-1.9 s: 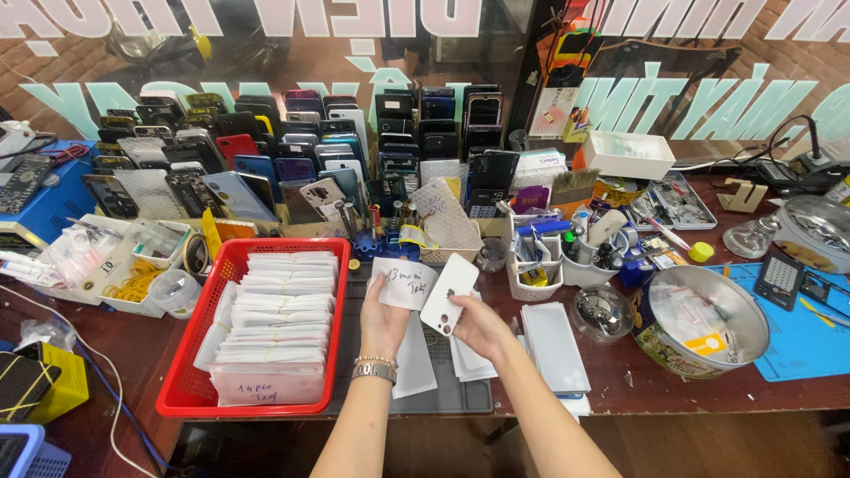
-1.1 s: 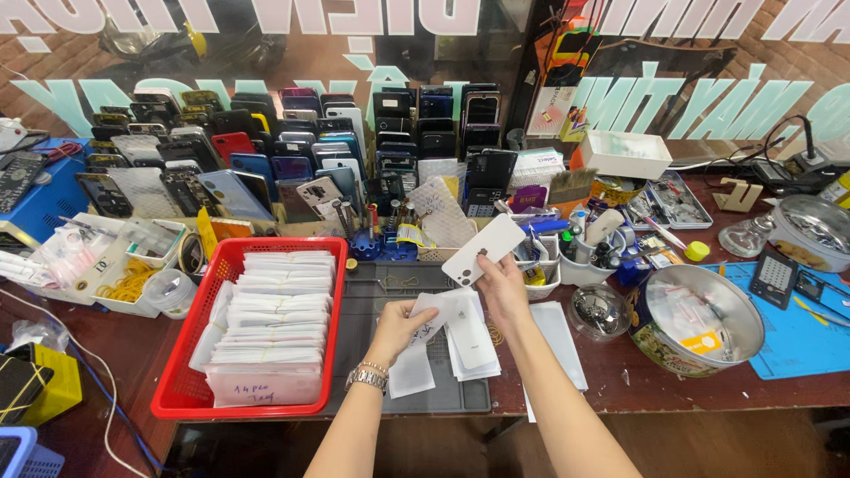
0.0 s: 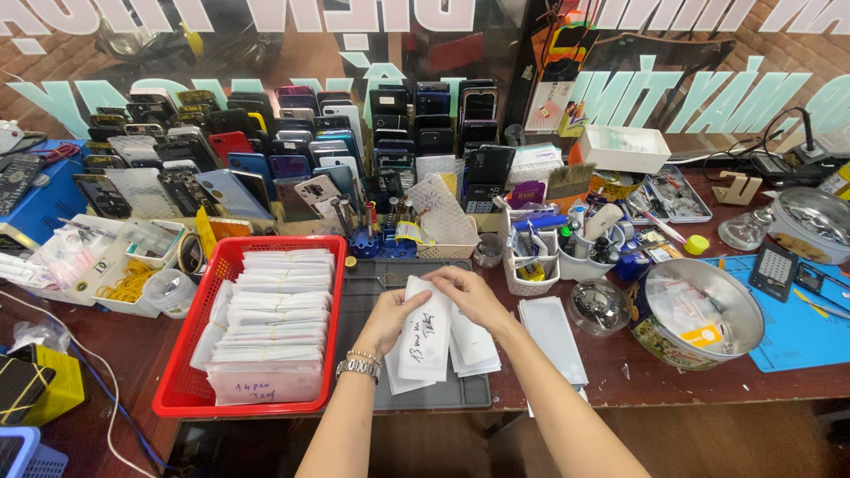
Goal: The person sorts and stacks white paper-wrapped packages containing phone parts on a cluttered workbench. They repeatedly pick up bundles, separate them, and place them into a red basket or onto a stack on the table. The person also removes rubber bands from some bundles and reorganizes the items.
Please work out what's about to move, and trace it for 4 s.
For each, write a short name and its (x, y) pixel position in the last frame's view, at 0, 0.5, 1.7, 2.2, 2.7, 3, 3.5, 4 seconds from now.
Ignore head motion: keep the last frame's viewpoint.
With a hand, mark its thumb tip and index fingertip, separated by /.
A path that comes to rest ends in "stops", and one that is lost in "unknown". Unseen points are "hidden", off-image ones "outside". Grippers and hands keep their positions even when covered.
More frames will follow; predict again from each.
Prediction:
white sleeve with handwritten 13 mini label: (425, 332) (469, 261) (488, 268) (461, 277) (478, 271) (469, 277) (465, 319) (454, 323)
white single-camera iPhone back glass: (471, 335) (471, 335) (437, 291) (436, 285) (450, 280) (437, 287) (429, 288) (445, 262)
bundle of white sleeves labeled 13P: (473, 343) (473, 343) (428, 293) (420, 292) (426, 295) (426, 295) (412, 295) (397, 299)
left hand: (427, 294)/(432, 301) (413, 297)/(410, 300) (426, 297)/(422, 290) (424, 287)/(424, 283) (417, 293)/(428, 288) (434, 296)/(430, 284) (422, 296)/(417, 287) (391, 294)/(400, 290)
right hand: (432, 283)/(425, 267) (489, 276)/(505, 260) (487, 294)/(483, 283) (463, 304)/(464, 284) (476, 298)/(474, 278) (471, 300)/(470, 282) (470, 311)/(480, 297) (464, 282)/(467, 275)

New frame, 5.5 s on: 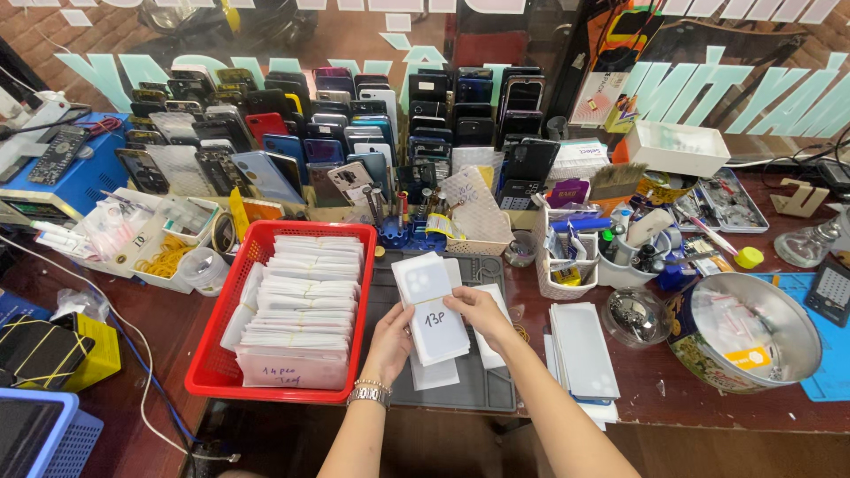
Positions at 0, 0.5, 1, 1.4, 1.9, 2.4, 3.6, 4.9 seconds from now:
white sleeve with handwritten 13 mini label: (491, 335) (491, 335) (491, 335) (491, 335) (491, 335) (513, 318) hidden hidden
bundle of white sleeves labeled 13P: (430, 308) (472, 294) (492, 312) (494, 312) (536, 323) (519, 329) (245, 359) (274, 389)
empty translucent white sleeve: (434, 372) (434, 372) (434, 372) (438, 339) (493, 331) (496, 307) hidden hidden
left hand: (411, 307)/(417, 299) (416, 302)/(414, 301) (423, 337)/(403, 334) (419, 309)/(411, 315) (474, 324)/(463, 324) (497, 326)/(484, 323) (195, 301)/(232, 311) (413, 293)/(414, 286)
right hand: (446, 301)/(443, 301) (484, 290)/(478, 286) (502, 300)/(484, 304) (501, 298)/(486, 301) (533, 315)/(537, 309) (518, 321)/(522, 317) (279, 371)/(256, 331) (454, 268)/(454, 263)

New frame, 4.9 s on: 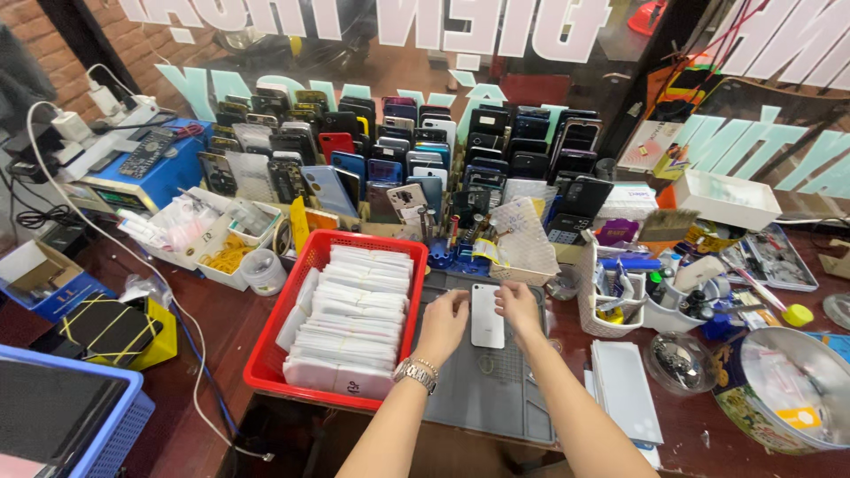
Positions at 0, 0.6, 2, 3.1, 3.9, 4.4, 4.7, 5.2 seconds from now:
white single-camera iPhone back glass: (487, 316) (483, 316) (439, 278) (408, 278) (529, 295) (532, 298) stops
thin bundle of plain white sleeves: (297, 311) (297, 311) (297, 311) (344, 257) (495, 286) stops
yellow rubber band: hidden hidden hidden (345, 260) (490, 288) (493, 290) stops
left hand: (463, 304)/(464, 298) (483, 334)/(478, 328) (389, 284)/(398, 291) (332, 264)/(329, 262) (478, 290)/(479, 290) (482, 292)/(483, 292) stops
right hand: (499, 286)/(499, 282) (507, 326)/(502, 323) (453, 266)/(440, 264) (413, 273)/(409, 266) (533, 292)/(527, 279) (536, 296)/(530, 283) (535, 296)/(528, 283) (540, 299)/(534, 289)

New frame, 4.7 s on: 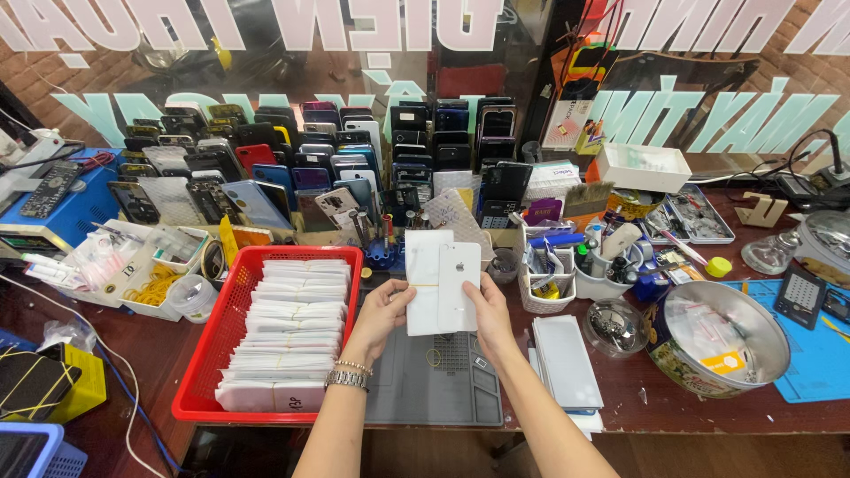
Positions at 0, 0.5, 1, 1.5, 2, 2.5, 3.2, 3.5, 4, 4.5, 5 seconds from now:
white single-camera iPhone back glass: (460, 287) (465, 288) (467, 289) (460, 290) (463, 340) (458, 356) stops
thin bundle of plain white sleeves: (426, 283) (430, 284) (428, 284) (427, 284) (415, 301) (423, 313) (431, 325) (427, 331) (418, 309) (410, 303) (417, 297)
yellow rubber band: (425, 285) (428, 287) (429, 286) (428, 288) (415, 302) (422, 315) (440, 283) (492, 278) hidden hidden hidden
left hand: (413, 290)/(416, 289) (415, 291)/(419, 291) (414, 291)/(418, 290) (414, 292)/(418, 292) (398, 302)/(405, 297) (425, 328)/(423, 302) (428, 334)/(431, 305) (421, 340)/(432, 321) (412, 309)/(419, 307) (416, 298)/(411, 284) (372, 277)/(413, 281)
right hand: (466, 284)/(459, 272) (473, 286)/(466, 277) (477, 286)/(471, 276) (469, 290)/(463, 278) (471, 339)/(478, 321) (426, 323)/(430, 315) (447, 276)/(440, 287) (489, 266)/(482, 271) (432, 313)/(434, 312) (436, 322)/(437, 319) (452, 312)/(455, 307)

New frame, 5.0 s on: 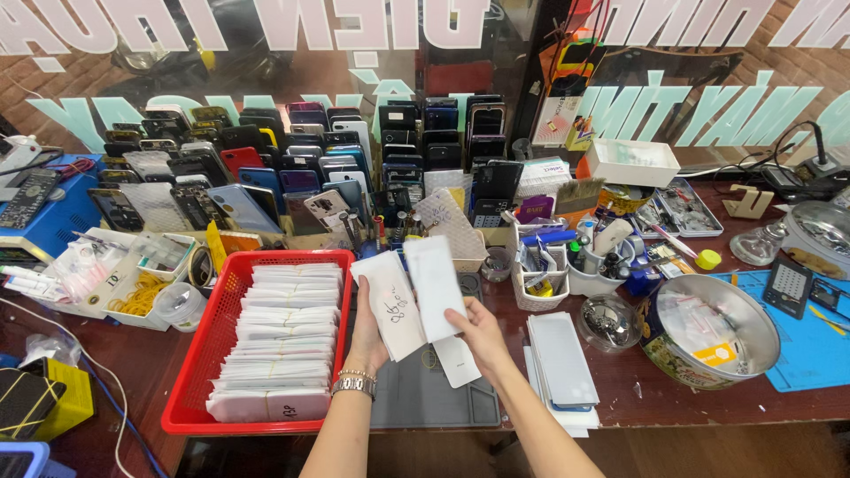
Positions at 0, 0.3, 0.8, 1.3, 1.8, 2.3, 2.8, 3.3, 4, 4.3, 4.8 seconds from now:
white single-camera iPhone back glass: (457, 358) (457, 358) (448, 346) (408, 319) (387, 322) (390, 323) (387, 321) (388, 320) (390, 320) (384, 322) (393, 334)
thin bundle of plain white sleeves: (412, 299) (388, 314) (382, 331) (382, 325) (390, 323) (392, 323) (389, 321) (391, 320) (392, 319) (387, 321) (396, 332)
left hand: (365, 279)/(407, 281) (398, 304)/(406, 294) (391, 315)/(395, 303) (394, 312)/(401, 303) (402, 312)/(407, 294) (404, 309)/(410, 290) (402, 308)/(410, 289) (402, 306)/(410, 288) (403, 307)/(405, 291) (393, 304)/(405, 298) (401, 319)/(418, 318)
right hand: (448, 312)/(450, 307) (436, 318)/(445, 306) (453, 350)/(468, 331) (430, 313)/(429, 301) (413, 324)/(414, 312) (413, 325)/(416, 313) (413, 322)/(419, 313) (415, 320)/(422, 312) (413, 335)/(408, 331) (433, 313)/(428, 310) (437, 287)/(420, 307)

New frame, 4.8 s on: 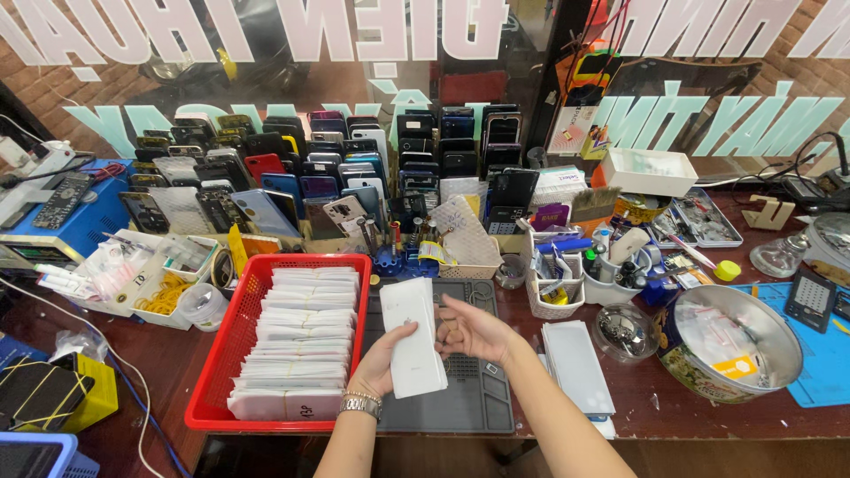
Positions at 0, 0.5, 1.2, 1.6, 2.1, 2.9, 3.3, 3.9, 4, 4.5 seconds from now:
white single-camera iPhone back glass: (412, 337) (410, 368) (403, 330) (417, 317) (406, 312) hidden hidden hidden hidden hidden
thin bundle of plain white sleeves: (412, 337) (411, 365) (404, 330) (418, 317) (409, 312) (242, 296) (251, 303) (245, 323) stops
left hand: (416, 324)/(433, 324) (434, 340)/(441, 345) (414, 321)/(413, 311) (406, 299)/(403, 304) (379, 302)/(394, 306) (224, 317)/(219, 299) (235, 325)/(230, 304) (410, 304)/(410, 295) (444, 309)/(443, 300) (542, 362)/(530, 369)
right hand: (451, 293)/(435, 313) (401, 311)/(397, 325) (424, 311)/(429, 325) (427, 301)/(424, 299) (415, 295)/(413, 294) (261, 335)/(261, 321) (265, 346)/(264, 339) (420, 296)/(417, 289) (460, 299)/(460, 291) (574, 360)/(601, 356)

